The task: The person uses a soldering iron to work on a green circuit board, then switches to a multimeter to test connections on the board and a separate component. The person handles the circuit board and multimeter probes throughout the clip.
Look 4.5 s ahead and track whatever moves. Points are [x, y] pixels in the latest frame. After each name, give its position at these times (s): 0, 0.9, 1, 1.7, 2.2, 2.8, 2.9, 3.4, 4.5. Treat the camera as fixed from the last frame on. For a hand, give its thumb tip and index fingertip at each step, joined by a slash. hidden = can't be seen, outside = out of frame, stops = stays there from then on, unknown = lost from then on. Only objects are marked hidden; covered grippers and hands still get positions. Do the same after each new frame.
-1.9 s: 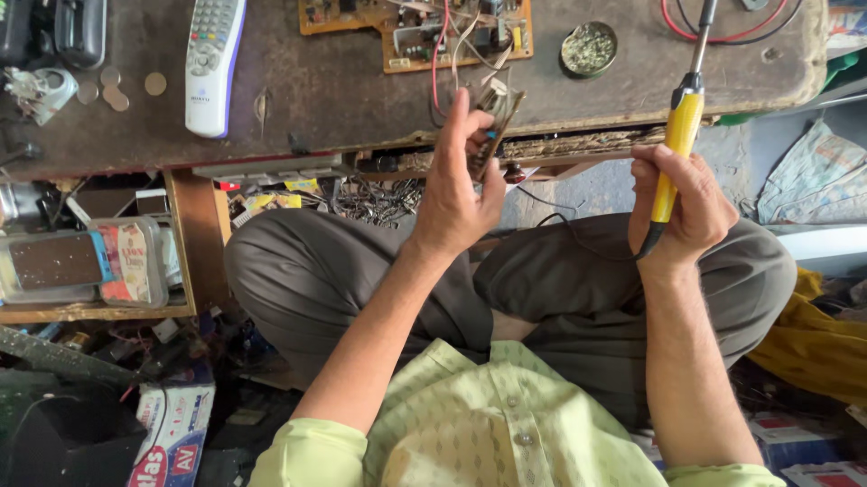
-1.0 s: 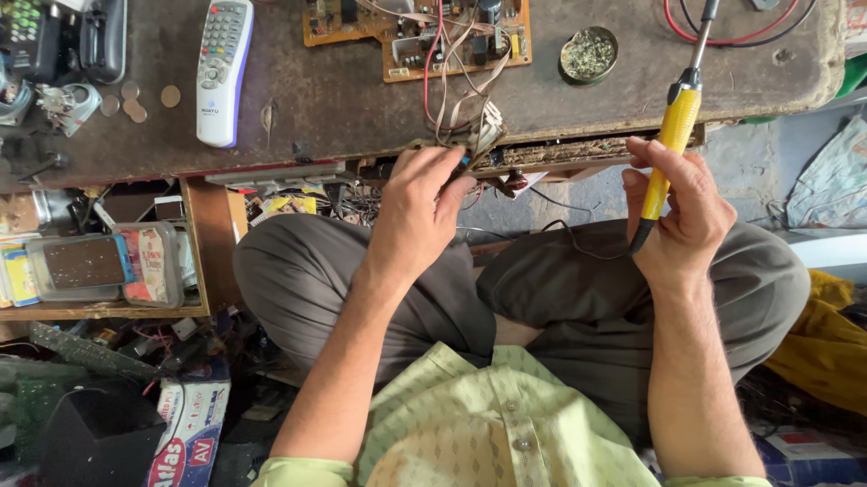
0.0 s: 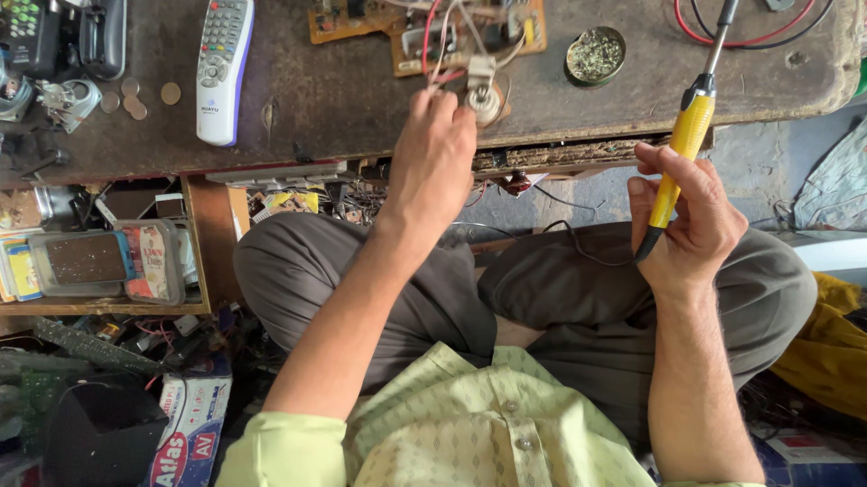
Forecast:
yellow soldering iron: [694, 119] [721, 116] [719, 118] [699, 118] [632, 152] [607, 154] [602, 160] [589, 156] [579, 159]
small green and brown circuit board: [477, 100] outside outside [521, 115] [485, 62] [497, 47] stops
large brown circuit board: [433, 24] outside stops
right hand: [641, 175]/[662, 154] [662, 171]/[686, 150] [671, 174]/[685, 146] [664, 182]/[710, 171] [624, 175]/[646, 154] [615, 176]/[635, 160] [609, 177]/[628, 155] [598, 175]/[614, 150] [587, 180]/[601, 154]

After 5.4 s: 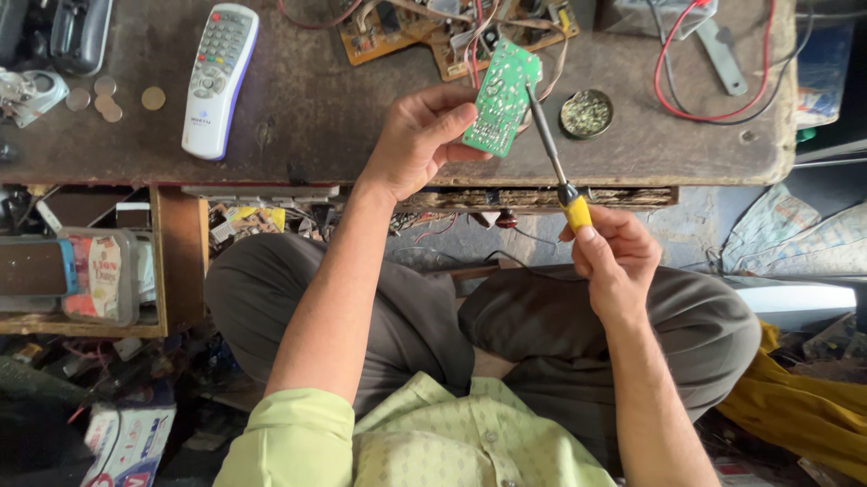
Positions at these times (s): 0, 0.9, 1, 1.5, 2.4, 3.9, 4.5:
yellow soldering iron: [576, 210] [594, 204] [591, 204] [590, 216] [584, 208] [595, 212] [606, 205]
small green and brown circuit board: [503, 97] [498, 94] [499, 95] [501, 92] [504, 97] [490, 89] [483, 92]
left hand: [468, 111]/[484, 99] [467, 107]/[483, 89] [468, 107]/[484, 89] [465, 106]/[483, 88] [471, 114]/[484, 92] [455, 101]/[476, 80] [451, 101]/[472, 80]
right hand: [586, 230]/[585, 212] [597, 223]/[613, 205] [596, 225]/[613, 208] [601, 233]/[614, 214] [590, 228]/[605, 213] [606, 230]/[617, 218] [616, 225]/[628, 215]

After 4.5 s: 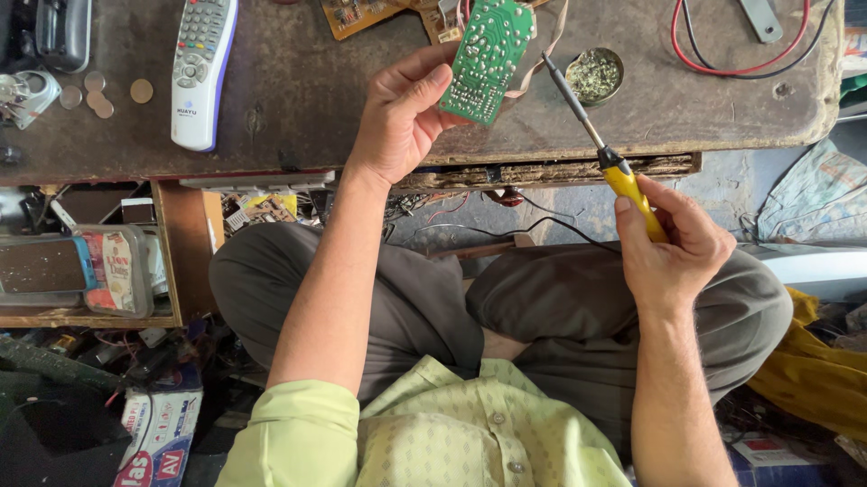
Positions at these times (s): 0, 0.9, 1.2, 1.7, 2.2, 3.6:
yellow soldering iron: [619, 177] [600, 174] [597, 174] [580, 178] [643, 161] hidden
small green and brown circuit board: [486, 60] [486, 64] [486, 64] [483, 62] [486, 59] [499, 117]
left hand: [443, 72]/[465, 47] [442, 70]/[467, 46] [443, 71]/[468, 46] [442, 68]/[468, 44] [445, 62]/[472, 38] [347, 91]/[345, 94]
right hand: [630, 198]/[643, 187] [609, 196]/[618, 178] [605, 195]/[616, 177] [588, 198]/[589, 182] [639, 190]/[655, 171] [485, 122]/[489, 122]

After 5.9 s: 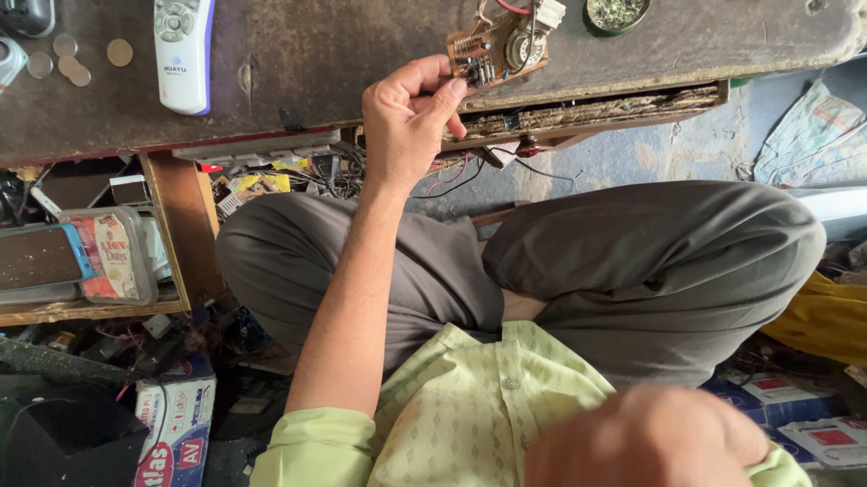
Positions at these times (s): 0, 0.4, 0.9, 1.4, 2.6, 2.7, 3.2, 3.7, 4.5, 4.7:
small green and brown circuit board: [497, 57] [489, 60] [478, 69] stops
left hand: [460, 82]/[464, 65] [457, 80]/[460, 71] [450, 89]/[451, 71] [480, 99]/outside [489, 91]/[471, 4] [489, 88]/[474, 4] [481, 94]/outside [478, 93]/[472, 5] [475, 110]/[473, 8] [476, 111]/[478, 14]
right hand: outside [548, 89]/[575, 26] [520, 102]/[537, 34] [521, 98]/[539, 16] [513, 100]/[548, 12] [513, 102]/[545, 15] [516, 96]/[545, 20] [515, 100]/[548, 16] [523, 92]/[550, 9] [521, 93]/[547, 7]

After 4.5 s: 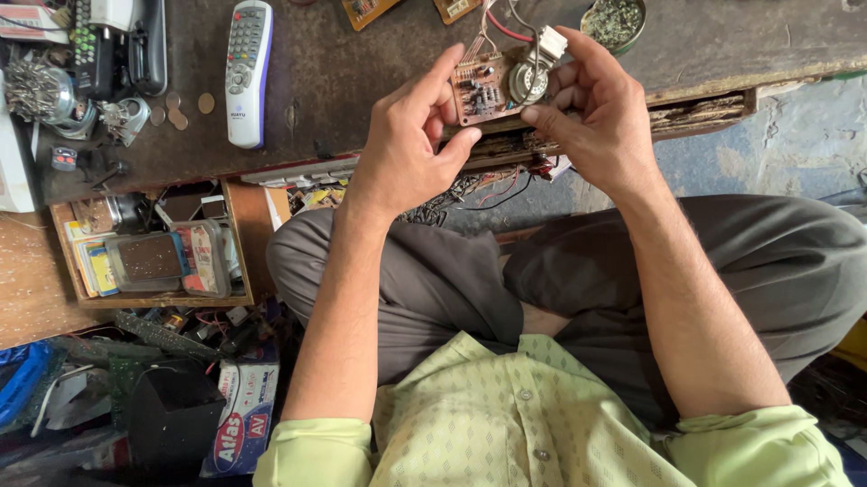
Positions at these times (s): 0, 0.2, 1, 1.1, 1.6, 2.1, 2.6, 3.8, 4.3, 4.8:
small green and brown circuit board: [500, 87] [502, 89] [502, 94] [502, 93] [514, 103] [516, 101] [496, 98] [485, 94] [494, 95] [479, 83]
left hand: [475, 134]/[461, 45] [473, 136]/[464, 51] [467, 139]/[462, 66] [467, 139]/[462, 67] [490, 150]/[485, 75] [491, 149]/[485, 71] [458, 136]/[448, 65] [458, 136]/[443, 70] [458, 146]/[453, 80] [423, 88]/[417, 80]
right hand: [527, 113]/[549, 33] [526, 115]/[545, 33] [523, 115]/[547, 32] [523, 115]/[547, 33] [531, 113]/[550, 31] [527, 112]/[548, 32] [519, 120]/[534, 60] [566, 127]/[592, 42] [600, 110]/[636, 49] outside

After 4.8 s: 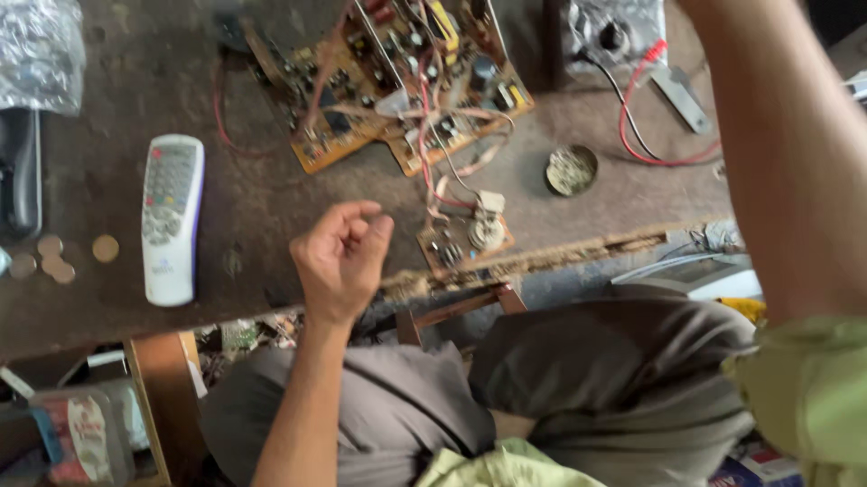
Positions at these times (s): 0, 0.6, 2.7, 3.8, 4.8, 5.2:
red and black multimeter probe leads: [657, 135] [674, 143] [508, 288] [605, 299] [599, 323] [589, 331]
left hand: [387, 224]/[377, 213] [403, 231]/[384, 218] [422, 213]/[415, 190] [23, 386]/outside [161, 381]/[57, 373] [340, 387]/[302, 358]
right hand: [609, 31]/[605, 24] [565, 104]/[560, 95] unknown

